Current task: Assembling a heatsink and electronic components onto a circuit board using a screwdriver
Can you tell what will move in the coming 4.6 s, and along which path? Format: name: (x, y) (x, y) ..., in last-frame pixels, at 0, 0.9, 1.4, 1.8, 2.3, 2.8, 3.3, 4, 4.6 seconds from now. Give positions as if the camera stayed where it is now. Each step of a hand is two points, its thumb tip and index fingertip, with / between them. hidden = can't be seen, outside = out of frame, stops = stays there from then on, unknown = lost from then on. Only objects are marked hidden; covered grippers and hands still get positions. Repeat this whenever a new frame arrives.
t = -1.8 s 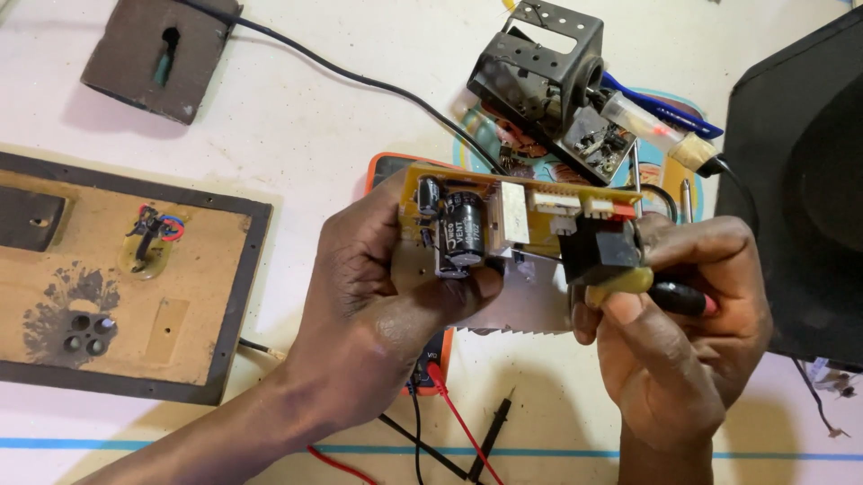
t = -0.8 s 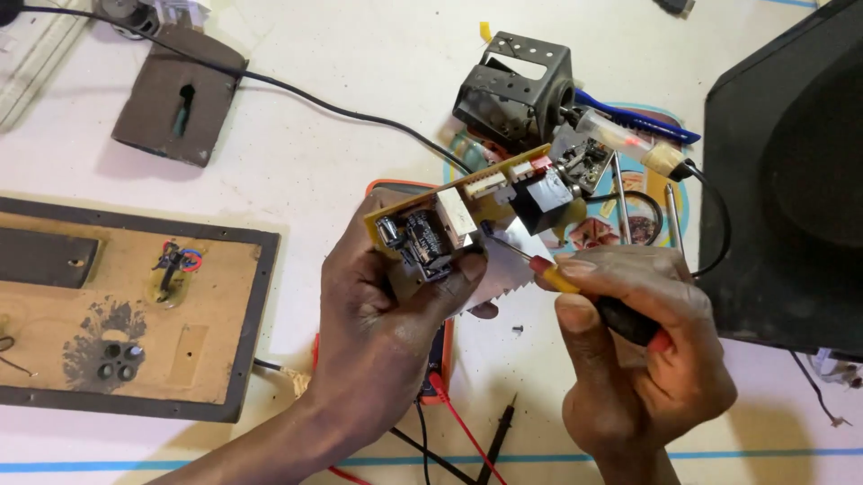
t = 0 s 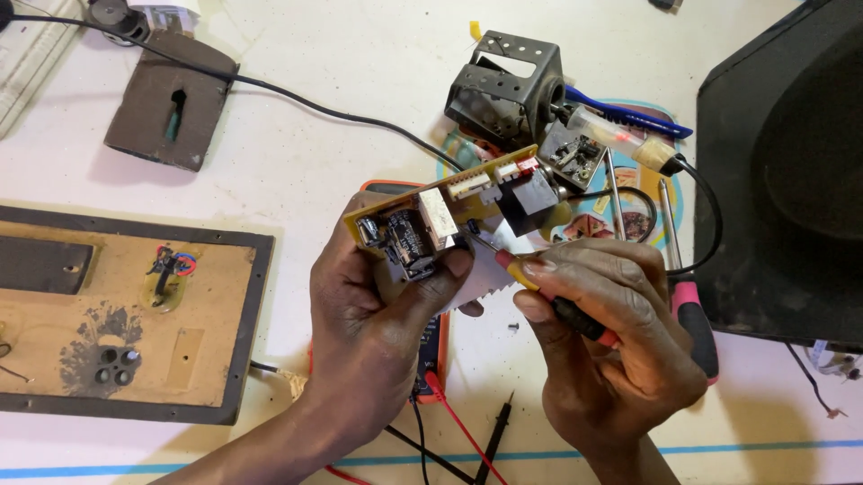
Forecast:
yellow circuit board with metal heatsink: (456, 232) (463, 234) (464, 233) (469, 232) (469, 237) (469, 238) (471, 240) (465, 227) (488, 227)
small screwdriver with yellow, black and red handle: (542, 291) (565, 284) (560, 281) (563, 283) (574, 289) (575, 288) (574, 292) (673, 270) (614, 250)
left hand: (464, 259)/(438, 217) (466, 266)/(443, 216) (463, 267)/(443, 222) (471, 269)/(448, 233) (470, 266)/(444, 226) (466, 272)/(442, 231) (465, 278)/(443, 220) (463, 262)/(450, 215) (493, 253)/(474, 224)
right hand: (528, 288)/(538, 269) (549, 286)/(569, 266) (544, 283)/(564, 263) (549, 281)/(562, 264) (562, 291)/(583, 271) (560, 295)/(588, 274) (560, 299)/(584, 278) (718, 247)/(694, 227) (522, 319)/(521, 308)

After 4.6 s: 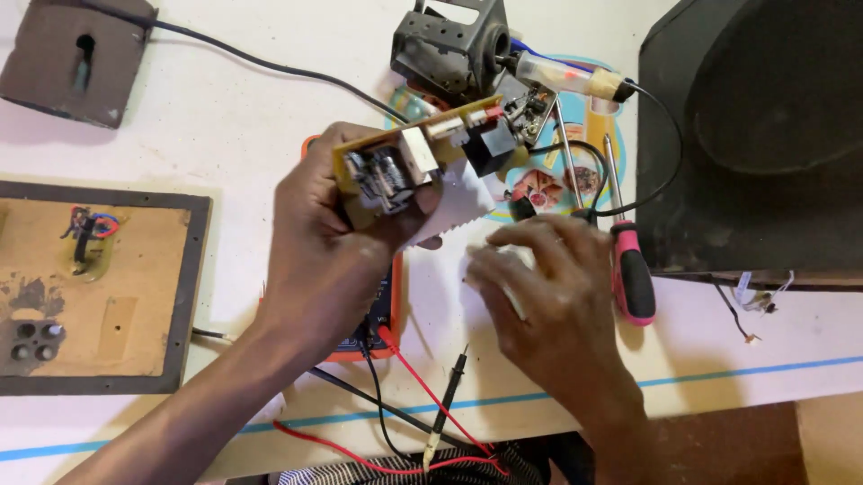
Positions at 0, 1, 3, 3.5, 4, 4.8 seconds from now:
yellow circuit board with metal heatsink: (429, 168) (520, 239) (520, 239) (520, 239) (501, 236) (496, 235)
large screwdriver with black and red handle: (577, 202) (577, 202) (688, 381) (701, 345) (717, 304) (667, 273)
small dark screw: (465, 280) (600, 343) (482, 239) (492, 256) (504, 251) (497, 243)
left hand: (436, 197)/(415, 166) (515, 349)/(534, 294) (462, 242)/(496, 233) (473, 262)/(512, 240) (459, 321)/(475, 314) (452, 324)/(483, 290)
right hand: (471, 268)/(471, 257) (605, 354)/(618, 344) (681, 359)/(720, 385) unknown

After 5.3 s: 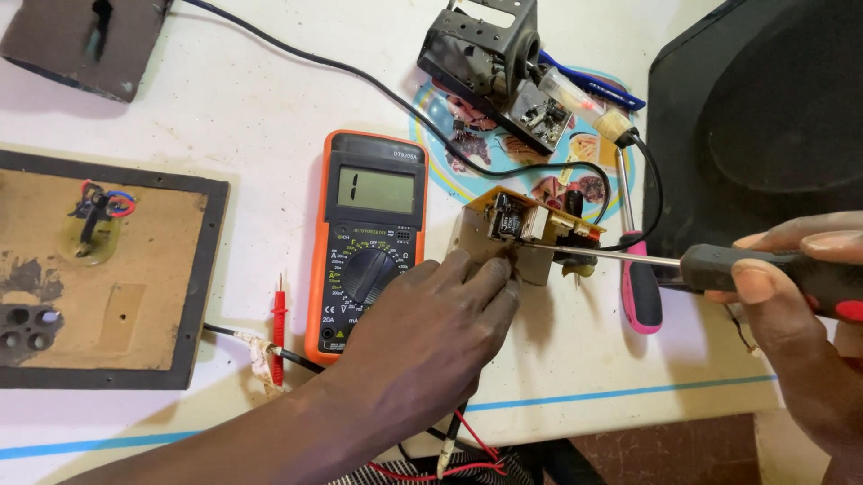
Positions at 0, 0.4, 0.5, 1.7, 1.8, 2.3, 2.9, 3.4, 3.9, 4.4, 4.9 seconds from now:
yellow circuit board with metal heatsink: (526, 234) (525, 234) (524, 234) (525, 234) (524, 234) (526, 235) (528, 235) (549, 249) (556, 257) stops
large screwdriver with black and red handle: (694, 265) (688, 264) (688, 264) (679, 229) (677, 227) (674, 225) (675, 219) (719, 192) (732, 189) (733, 189) (726, 174)
left hand: (474, 318)/(500, 297) (473, 316)/(503, 291) (472, 314)/(501, 296) (482, 317)/(506, 291) (485, 318)/(506, 289) (487, 309)/(507, 285) (488, 313)/(511, 287) (552, 255)/(581, 185) (585, 245)/(583, 239) (577, 233)/(575, 239) (576, 229)/(576, 240)
right hand: (758, 272)/(807, 241) (751, 275)/(791, 230) (749, 276)/(789, 229) (723, 233)/(762, 175) (723, 234)/(761, 170) (720, 228)/(756, 169) (702, 201)/(729, 165) (688, 178)/(762, 118) (681, 176)/(757, 128) (687, 179)/(756, 132) (668, 182)/(766, 111)

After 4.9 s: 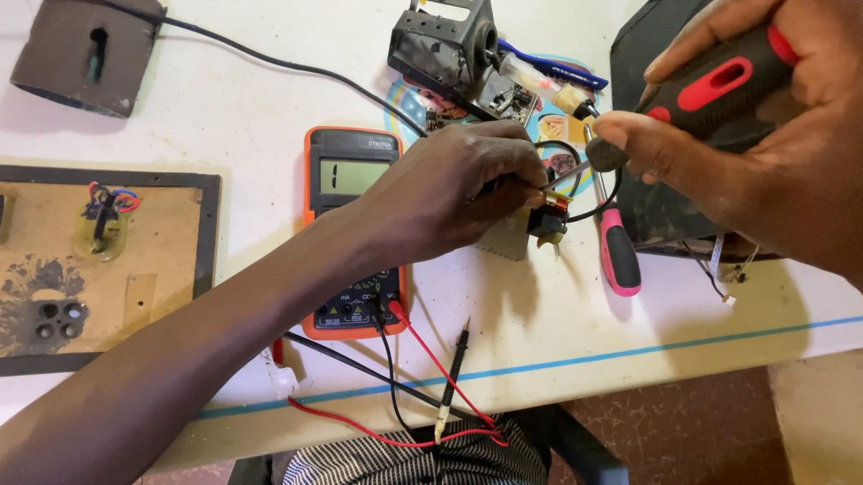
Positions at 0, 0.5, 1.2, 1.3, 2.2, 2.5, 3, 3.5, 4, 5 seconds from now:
large screwdriver with black and red handle: (655, 119) (648, 112) (653, 103) (652, 103) (655, 106) (658, 107) (659, 105) (660, 105) (657, 105) (657, 98)
right hand: (608, 133)/(681, 58) (644, 124)/(652, 47) (629, 118)/(654, 66) (624, 110)/(656, 64) (639, 121)/(648, 78) (646, 132)/(643, 78) (637, 121)/(649, 84) (633, 109)/(653, 84) (624, 112)/(650, 84) (618, 136)/(623, 146)

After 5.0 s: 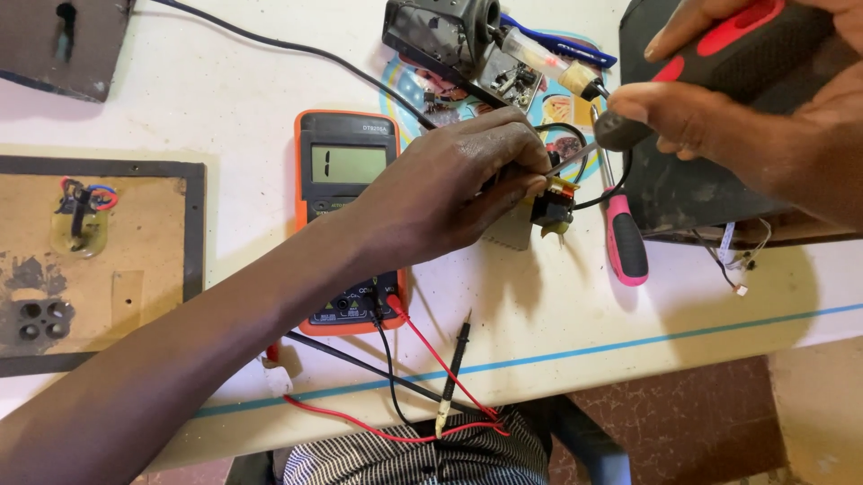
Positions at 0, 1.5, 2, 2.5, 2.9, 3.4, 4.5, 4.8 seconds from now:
yellow circuit board with metal heatsink: (526, 206) (546, 201) (551, 204) (557, 217) (541, 216) (551, 207) (547, 219) (537, 221)
large screwdriver with black and red handle: (669, 75) hidden hidden hidden (620, 65) (622, 92) (642, 126) (640, 135)
left hand: (538, 176)/(533, 181) (571, 187)/(566, 176) (577, 189)/(583, 183) (582, 183)/(581, 182) (559, 179)/(570, 174) (570, 187)/(576, 182) (569, 205)/(575, 192) (556, 205)/(560, 201)

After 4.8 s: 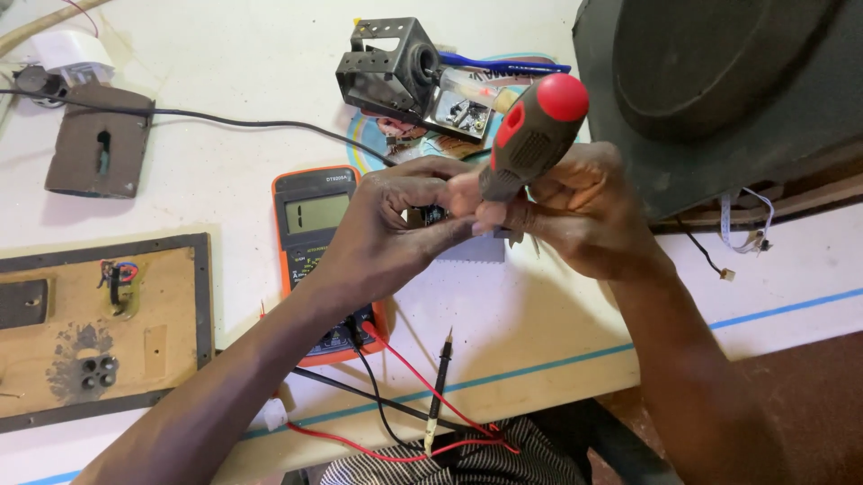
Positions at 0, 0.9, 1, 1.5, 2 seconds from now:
large screwdriver with black and red handle: (529, 145) (487, 145) (484, 134) (486, 154) (552, 195)
left hand: (482, 218)/(484, 214) (480, 217)/(478, 232) (481, 219)/(481, 229) (477, 228)/(484, 211) (468, 236)/(487, 222)
right hand: (477, 226)/(463, 178) (453, 211)/(499, 202) (452, 212)/(496, 180) (453, 184)/(489, 131) (511, 223)/(502, 182)

